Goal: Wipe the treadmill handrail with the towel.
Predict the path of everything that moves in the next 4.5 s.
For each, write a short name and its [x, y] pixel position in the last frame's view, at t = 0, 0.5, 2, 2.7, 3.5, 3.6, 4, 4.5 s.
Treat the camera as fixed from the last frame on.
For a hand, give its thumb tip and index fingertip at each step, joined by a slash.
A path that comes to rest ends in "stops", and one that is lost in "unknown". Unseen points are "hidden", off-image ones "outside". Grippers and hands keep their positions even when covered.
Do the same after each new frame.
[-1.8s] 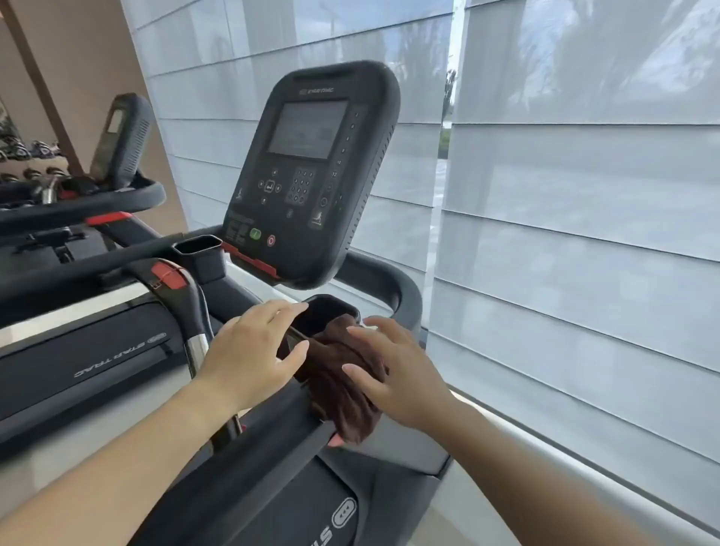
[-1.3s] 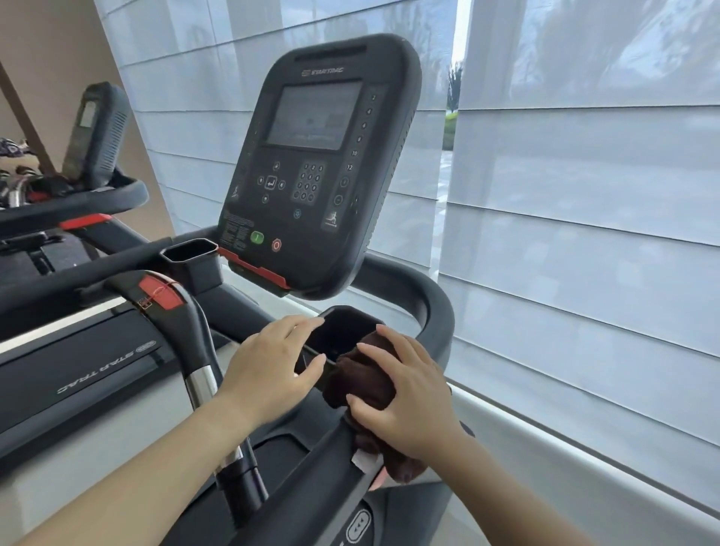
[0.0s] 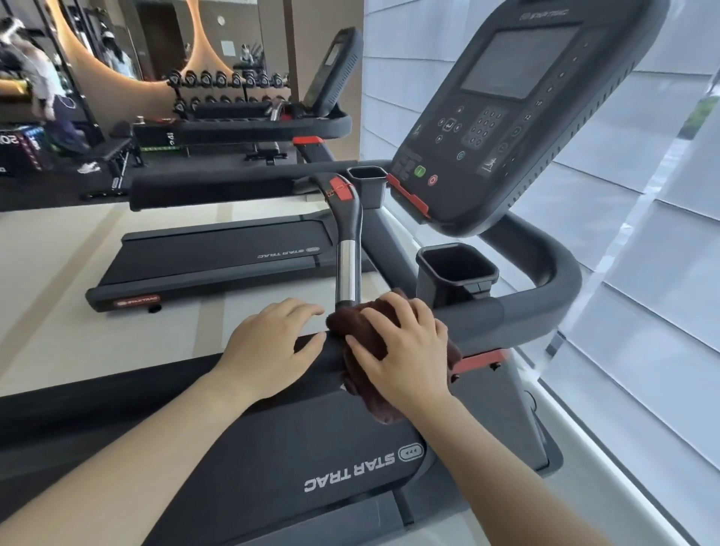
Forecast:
dark brown towel: [382, 351] [371, 351] [215, 390] [112, 402] [105, 410] [74, 412] [89, 415] [60, 418]
left hand: [321, 330]/[324, 309] [288, 346]/[296, 326] [120, 387]/[136, 374] [13, 413]/[65, 382] [15, 415]/[55, 386] [8, 417]/[46, 389] outside/[25, 395] outside
right hand: [356, 334]/[366, 320] [349, 323]/[362, 314] [183, 369]/[203, 344] [82, 360]/[132, 343] [95, 359]/[124, 345] [64, 375]/[94, 356] [71, 374]/[113, 349] [55, 368]/[87, 350]

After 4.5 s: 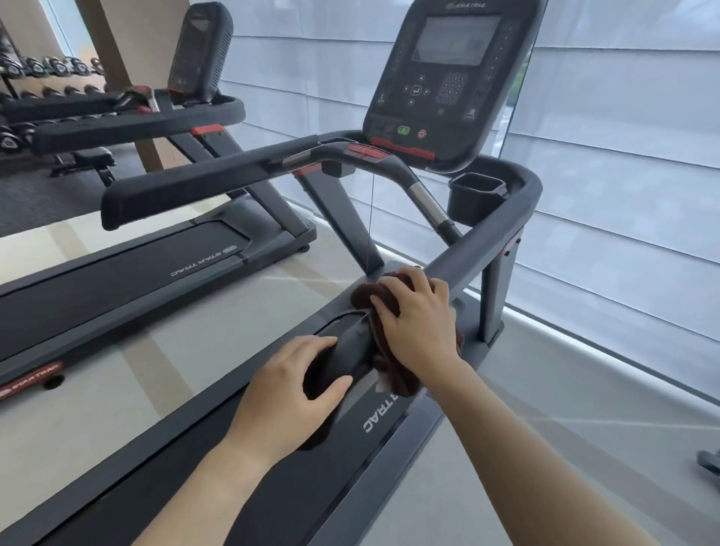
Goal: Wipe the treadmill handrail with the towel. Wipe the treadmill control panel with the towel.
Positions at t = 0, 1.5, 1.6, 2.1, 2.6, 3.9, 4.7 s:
dark brown towel: [402, 324] [407, 319] [420, 302] [398, 308] [424, 282] [422, 182] [417, 184]
left hand: [348, 379]/[341, 342] [318, 295]/[325, 286] [324, 283]/[332, 275] [323, 216]/[338, 223] [343, 181]/[357, 190] [393, 160]/[400, 159] [378, 154]/[390, 151]
right hand: [378, 295]/[377, 281] [390, 274]/[400, 271] [397, 262]/[410, 261] [372, 299]/[384, 287] [409, 270]/[434, 253] [408, 175]/[421, 171] [419, 170]/[429, 172]

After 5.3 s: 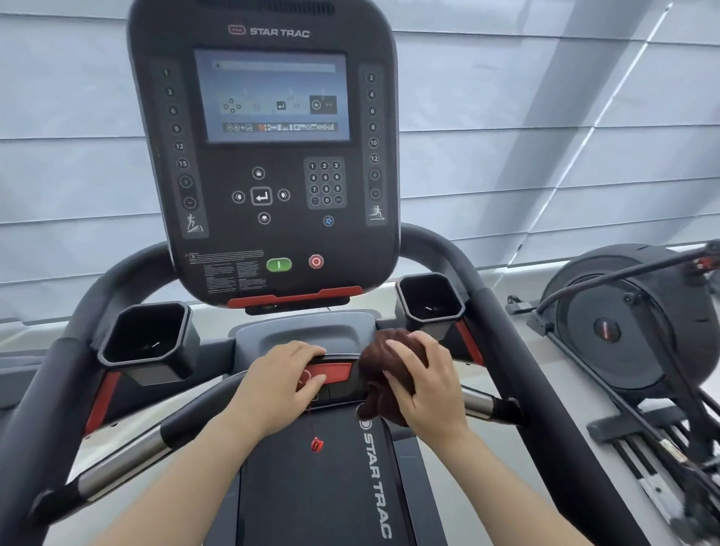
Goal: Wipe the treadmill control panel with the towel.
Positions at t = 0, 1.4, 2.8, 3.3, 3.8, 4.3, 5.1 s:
dark brown towel: [391, 374] [434, 384] [253, 392] [222, 399] [203, 407] [190, 412] [133, 448]
left hand: [324, 373]/[325, 347] [388, 389]/[388, 358] [191, 444]/[191, 396] [164, 447]/[170, 405] [125, 470]/[133, 432] [127, 472]/[131, 431] [12, 528]/outside
right hand: [387, 367]/[390, 343] [414, 399]/[418, 358] [221, 409]/[221, 371] [191, 399]/[192, 367] [170, 428]/[178, 394] [129, 444]/[158, 409] [75, 495]/[89, 468]

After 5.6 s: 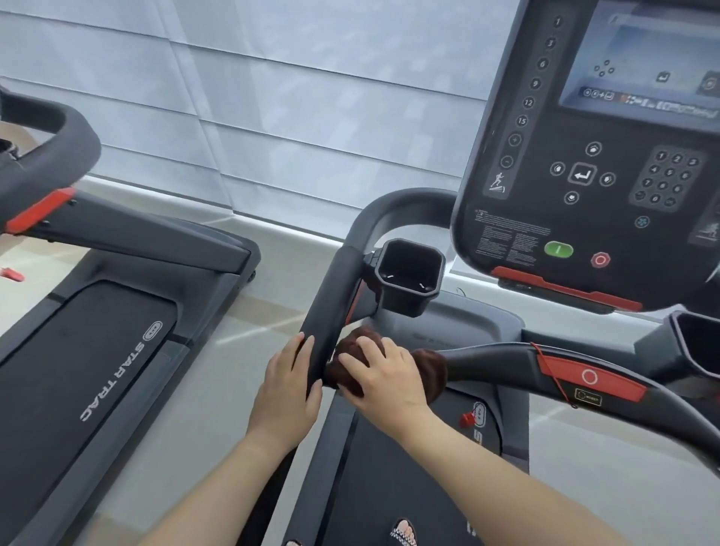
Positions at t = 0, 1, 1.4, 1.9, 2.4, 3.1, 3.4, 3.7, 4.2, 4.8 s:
dark brown towel: [380, 366] [412, 367] [376, 401] [286, 431] [284, 430] [279, 441] [265, 470] outside outside outside
left hand: [317, 380]/[309, 338] [312, 385]/[303, 345] [284, 447]/[267, 402] outside/[206, 515] outside outside outside outside outside outside
right hand: [345, 383]/[348, 363] [376, 377]/[377, 355] [337, 382]/[336, 355] [233, 448]/[245, 421] [230, 435]/[242, 411] [217, 467]/[233, 441] [199, 499]/[217, 473] outside outside outside

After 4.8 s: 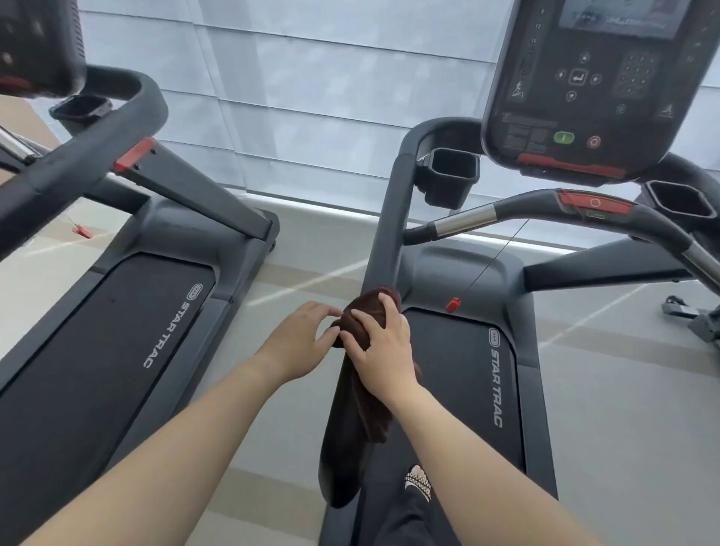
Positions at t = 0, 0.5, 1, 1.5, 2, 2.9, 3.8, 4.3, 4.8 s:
dark brown towel: [374, 349] [387, 271] [392, 263] [363, 385] [368, 348] [515, 237] [475, 119] [466, 158] [455, 153]
left hand: [336, 325]/[341, 310] [354, 300]/[353, 279] [327, 327]/[327, 316] [283, 396]/[290, 381] [272, 402]/[282, 386] [455, 255]/[461, 243] [436, 139]/[439, 131] [430, 147]/[432, 140] [426, 156]/[421, 143]
right hand: [344, 330]/[352, 310] [363, 259]/[368, 249] [363, 256]/[365, 253] [315, 395]/[325, 384] [328, 338]/[339, 331] [502, 218]/[498, 218] [465, 102]/[463, 102] [460, 158]/[455, 146] [446, 152]/[443, 133]

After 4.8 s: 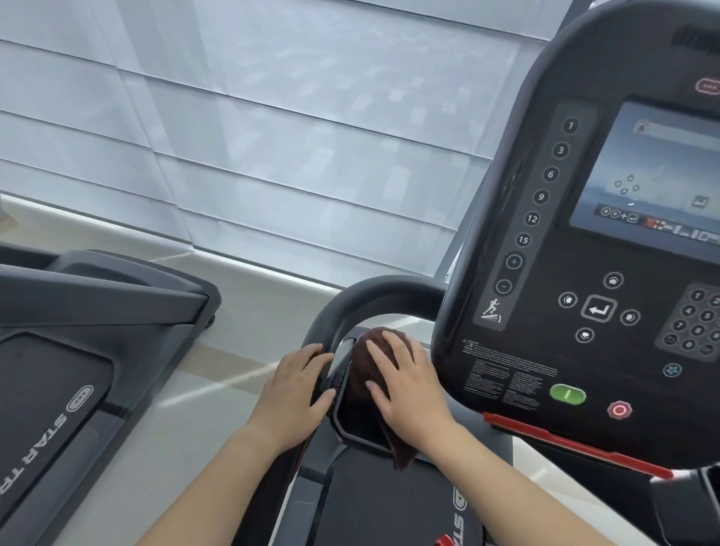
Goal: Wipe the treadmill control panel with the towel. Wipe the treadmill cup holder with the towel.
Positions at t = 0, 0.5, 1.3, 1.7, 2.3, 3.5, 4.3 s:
dark brown towel: [385, 383] [380, 388] [374, 395] [373, 391] [370, 404] [399, 406] [610, 484]
left hand: [332, 387]/[332, 351] [341, 384]/[338, 370] [311, 382]/[305, 348] [312, 381]/[305, 348] [295, 376]/[305, 353] [333, 387]/[339, 363] [501, 420]/[517, 395]
right hand: [369, 379]/[370, 337] [372, 382]/[370, 337] [352, 376]/[346, 347] [361, 382]/[354, 353] [325, 414]/[334, 378] [386, 427]/[387, 393] [587, 468]/[606, 431]

